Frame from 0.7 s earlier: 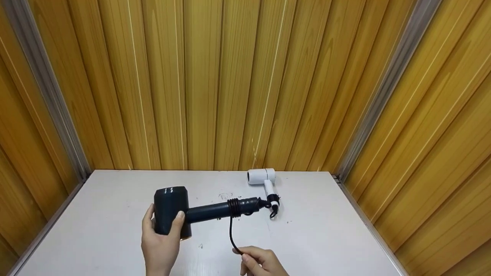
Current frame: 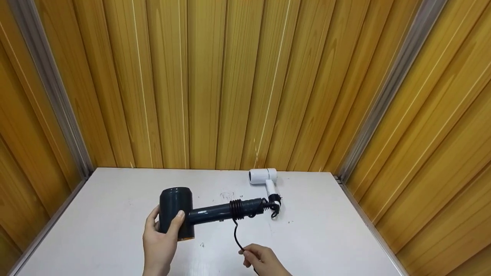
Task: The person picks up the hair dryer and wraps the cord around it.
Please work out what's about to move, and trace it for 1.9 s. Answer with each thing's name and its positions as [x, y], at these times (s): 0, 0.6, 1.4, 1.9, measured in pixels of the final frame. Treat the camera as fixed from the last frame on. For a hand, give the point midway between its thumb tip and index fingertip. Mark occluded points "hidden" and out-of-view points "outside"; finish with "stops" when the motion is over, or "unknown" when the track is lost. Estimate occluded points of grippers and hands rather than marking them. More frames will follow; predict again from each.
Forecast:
dark hair dryer with black cord: [199, 215] [206, 220] [214, 235] [214, 243]
left hand: [174, 208] [183, 210] [194, 217] [197, 224]
right hand: [246, 255] [254, 238] [265, 212] [265, 207]

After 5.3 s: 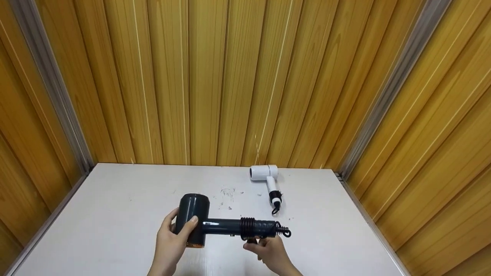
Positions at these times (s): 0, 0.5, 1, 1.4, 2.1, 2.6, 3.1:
dark hair dryer with black cord: [216, 226] [220, 243] [219, 245] [219, 241] [220, 232] [216, 220] [226, 192]
left hand: [192, 213] [204, 220] [206, 221] [208, 218] [212, 211] [205, 204] [201, 213]
right hand: [249, 245] [253, 234] [257, 227] [252, 238] [240, 249] [239, 234] [241, 208]

